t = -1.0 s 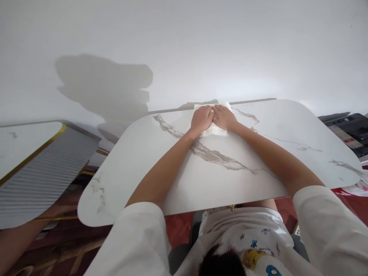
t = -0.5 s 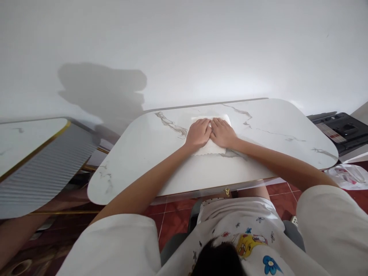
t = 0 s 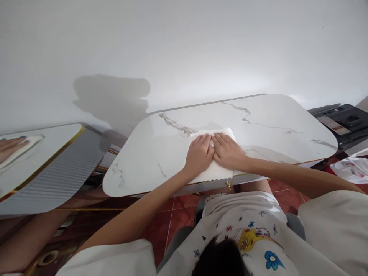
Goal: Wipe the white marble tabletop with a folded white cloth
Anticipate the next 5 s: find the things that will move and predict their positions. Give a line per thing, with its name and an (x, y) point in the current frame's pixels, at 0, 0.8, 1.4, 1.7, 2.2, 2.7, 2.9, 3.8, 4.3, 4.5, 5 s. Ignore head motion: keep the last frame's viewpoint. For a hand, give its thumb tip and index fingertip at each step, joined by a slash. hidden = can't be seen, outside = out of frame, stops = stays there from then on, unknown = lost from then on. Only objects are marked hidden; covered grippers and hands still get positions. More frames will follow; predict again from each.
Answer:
folded white cloth: (213, 155) (215, 119) (212, 108) (214, 109) (216, 119) (218, 143) (221, 154) (218, 114) (216, 108) (216, 108) (217, 117)
left hand: (210, 145)/(212, 136) (213, 112)/(217, 110) (210, 101)/(214, 103) (212, 102)/(215, 104) (214, 111)/(218, 110) (216, 135)/(219, 129) (219, 144)/(221, 135) (216, 107)/(220, 105) (215, 101)/(219, 101) (215, 101)/(218, 101) (215, 110)/(219, 110)
right hand: (214, 150)/(212, 137) (214, 115)/(213, 109) (212, 103)/(211, 101) (214, 104)/(213, 100) (217, 114)/(216, 107) (219, 139)/(218, 127) (223, 148)/(221, 135) (217, 110)/(217, 103) (216, 103)/(216, 99) (216, 103)/(217, 99) (217, 114)/(217, 106)

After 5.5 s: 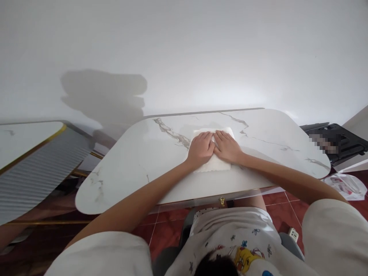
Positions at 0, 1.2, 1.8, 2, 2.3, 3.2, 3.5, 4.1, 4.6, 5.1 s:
folded white cloth: (213, 150) (218, 124) (218, 118) (218, 118) (220, 122) (222, 158) (226, 168) (227, 131) (225, 118) (225, 117)
left hand: (211, 140)/(215, 134) (218, 117)/(222, 116) (218, 112)/(221, 111) (218, 112)/(222, 111) (219, 115)/(223, 115) (222, 149)/(225, 141) (226, 159)/(228, 148) (223, 123)/(229, 120) (223, 109)/(226, 108) (224, 110)/(227, 110)
right hand: (213, 144)/(213, 133) (218, 119)/(217, 115) (216, 112)/(216, 110) (217, 112)/(217, 109) (220, 117)/(220, 112) (223, 154)/(221, 140) (228, 163)/(222, 148) (227, 127)/(223, 121) (224, 108)/(223, 112) (226, 109)/(225, 112)

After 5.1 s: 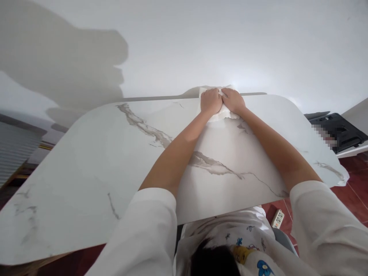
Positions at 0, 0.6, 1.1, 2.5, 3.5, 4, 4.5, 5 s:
folded white cloth: (220, 103) (224, 124) (227, 159) (225, 106) (224, 108) (226, 122) (228, 151) (244, 166)
left hand: (218, 94)/(222, 94) (221, 116)/(226, 114) (226, 149)/(227, 136) (223, 98)/(227, 97) (223, 101)/(227, 100) (225, 115)/(229, 113) (226, 143)/(230, 133) (243, 158)/(242, 143)
right hand: (222, 93)/(219, 96) (228, 115)/(223, 112) (232, 150)/(227, 134) (227, 98)/(223, 96) (229, 102)/(224, 97) (231, 115)/(225, 111) (233, 143)/(228, 131) (248, 158)/(240, 142)

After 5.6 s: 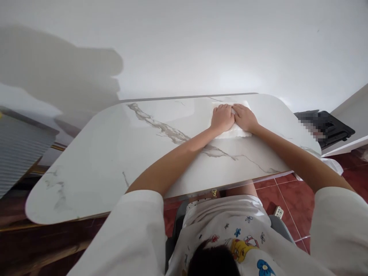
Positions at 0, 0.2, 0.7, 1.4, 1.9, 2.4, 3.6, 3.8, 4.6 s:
folded white cloth: (232, 120) (229, 112) (224, 105) (226, 109) (233, 130) (242, 150) (229, 105) (232, 103) (234, 110)
left hand: (230, 112)/(234, 111) (227, 104)/(231, 104) (223, 97)/(226, 98) (227, 102)/(229, 101) (232, 123)/(233, 117) (241, 142)/(242, 132) (230, 97)/(232, 96) (233, 94)/(234, 95) (237, 104)/(238, 102)
right hand: (235, 113)/(229, 109) (232, 105)/(226, 102) (227, 98)/(223, 93) (230, 103)/(226, 101) (236, 123)/(231, 115) (246, 142)/(239, 131) (234, 99)/(229, 94) (236, 96)/(230, 93) (240, 104)/(234, 99)

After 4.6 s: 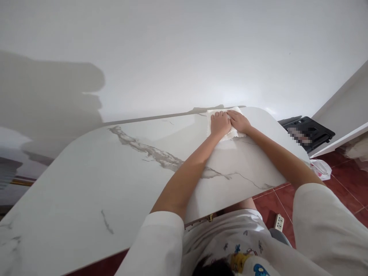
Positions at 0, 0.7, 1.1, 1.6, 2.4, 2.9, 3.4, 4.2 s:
folded white cloth: (225, 124) (237, 155) (251, 172) (254, 149) (229, 115) (231, 115) (239, 129) (263, 163)
left hand: (227, 118)/(228, 116) (238, 149)/(236, 140) (250, 166)/(247, 151) (256, 143)/(253, 136) (231, 109)/(232, 108) (233, 110)/(233, 109) (241, 124)/(240, 121) (267, 158)/(262, 145)
right hand: (230, 118)/(224, 114) (240, 147)/(233, 138) (253, 164)/(242, 152) (257, 141)/(248, 134) (233, 108)/(228, 106) (235, 109)/(229, 106) (241, 123)/(235, 118) (267, 156)/(257, 144)

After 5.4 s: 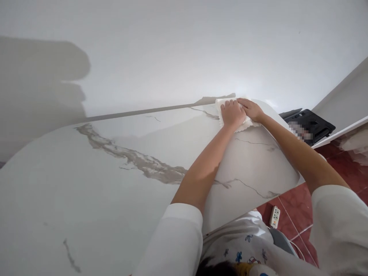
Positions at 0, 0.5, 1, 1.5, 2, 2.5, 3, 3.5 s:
folded white cloth: (236, 114) (232, 110) (234, 112) (241, 127) (266, 160) (274, 148) (253, 119) (241, 107)
left hand: (240, 107)/(239, 103) (235, 101)/(233, 100) (238, 105)/(237, 104) (245, 122)/(242, 117) (268, 152)/(261, 140) (282, 143)/(277, 136) (256, 112)/(255, 110) (245, 101)/(244, 99)
right hand: (240, 107)/(233, 101) (237, 102)/(230, 97) (239, 105)/(232, 100) (246, 121)/(237, 114) (267, 149)/(256, 138) (281, 141)/(270, 131) (257, 112)/(249, 106) (246, 99)/(239, 95)

